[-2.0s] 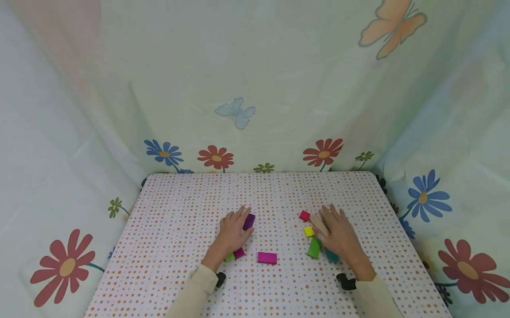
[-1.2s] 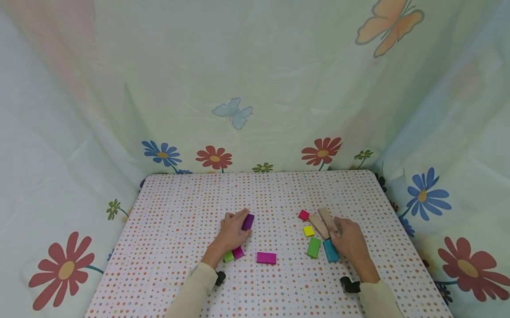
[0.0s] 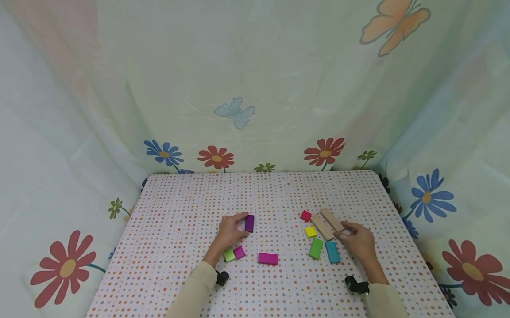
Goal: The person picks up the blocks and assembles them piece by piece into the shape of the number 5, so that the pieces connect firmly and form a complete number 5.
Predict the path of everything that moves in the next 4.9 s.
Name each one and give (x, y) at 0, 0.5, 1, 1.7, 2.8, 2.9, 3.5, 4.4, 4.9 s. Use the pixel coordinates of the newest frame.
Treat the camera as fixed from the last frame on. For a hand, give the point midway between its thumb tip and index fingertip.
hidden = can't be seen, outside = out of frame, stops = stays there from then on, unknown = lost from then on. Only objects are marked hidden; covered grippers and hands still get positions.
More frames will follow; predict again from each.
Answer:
purple block: (249, 223) (250, 223) (251, 218) (258, 224) stops
long plain wooden block: (331, 220) (334, 219) (329, 215) (284, 221) (280, 226) (279, 226) (277, 221) stops
right hand: (351, 228) (356, 228) (350, 222) (308, 225) (305, 225) (304, 225) (301, 222) stops

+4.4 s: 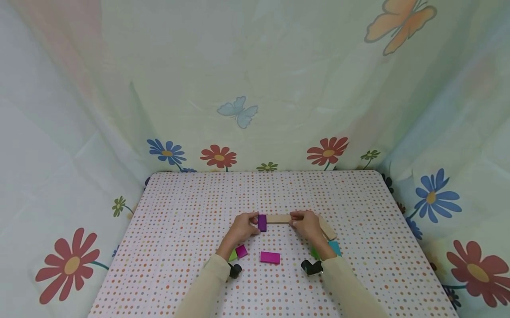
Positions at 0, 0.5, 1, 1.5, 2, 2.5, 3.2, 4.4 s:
long plain wooden block: (328, 230) (328, 230) (328, 230) (328, 230) (328, 230) (328, 230) (325, 228) (314, 223)
light pink block: hidden hidden hidden hidden (240, 232) (240, 232) (238, 231) (256, 231)
left hand: (271, 222) (271, 222) (271, 222) (271, 220) (256, 217) (248, 224) (249, 231) (266, 232)
right hand: (303, 217) (303, 218) (303, 218) (305, 217) (332, 215) (344, 225) (341, 232) (330, 225)

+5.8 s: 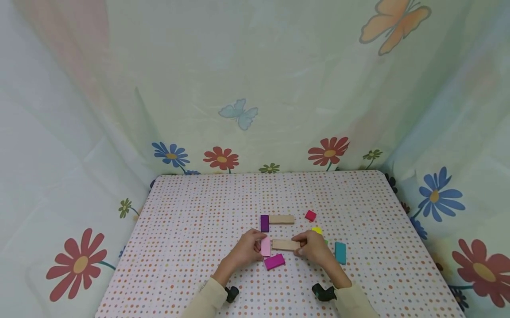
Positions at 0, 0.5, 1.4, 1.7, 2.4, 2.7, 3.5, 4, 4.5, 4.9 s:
left hand: (276, 247) (271, 241) (276, 247) (275, 247) (276, 245) (276, 245) (274, 238) (283, 226) (292, 235) (294, 241)
right hand: (306, 246) (311, 242) (307, 244) (307, 243) (306, 240) (306, 238) (308, 234) (324, 215) (326, 210) (322, 211)

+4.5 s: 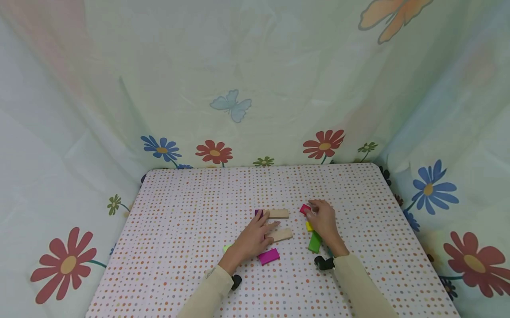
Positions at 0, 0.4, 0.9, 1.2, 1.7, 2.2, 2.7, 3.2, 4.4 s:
small red cube: (304, 209) (305, 209) (305, 208) (303, 208) (295, 212) stops
right hand: (321, 205) (316, 206) (318, 209) (317, 210) (308, 212) (305, 214) (305, 215) (310, 211) (322, 224)

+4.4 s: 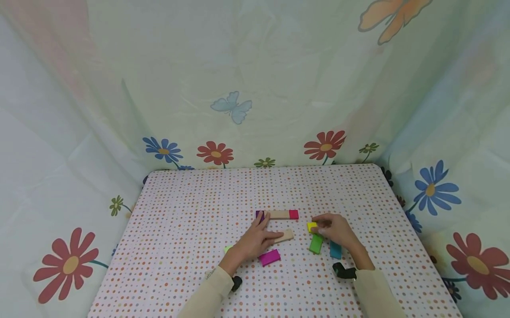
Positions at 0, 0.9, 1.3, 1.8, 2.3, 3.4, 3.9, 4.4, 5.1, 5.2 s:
small yellow cube: (312, 227) (312, 228) (312, 227) (312, 226) (305, 226) (298, 229) stops
right hand: (323, 225) (322, 228) (321, 228) (321, 227) (313, 226) (308, 231) (307, 230) (307, 230) (325, 227) (327, 229)

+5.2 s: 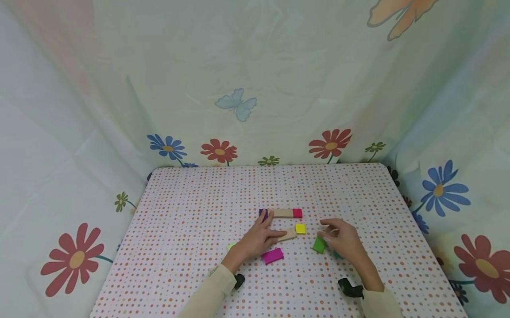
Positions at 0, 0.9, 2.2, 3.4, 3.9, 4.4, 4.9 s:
green rectangular block: (320, 245) (321, 241) (313, 244) (305, 250) (304, 246) stops
right hand: (331, 228) (329, 240) (320, 245) (316, 254) (316, 248) stops

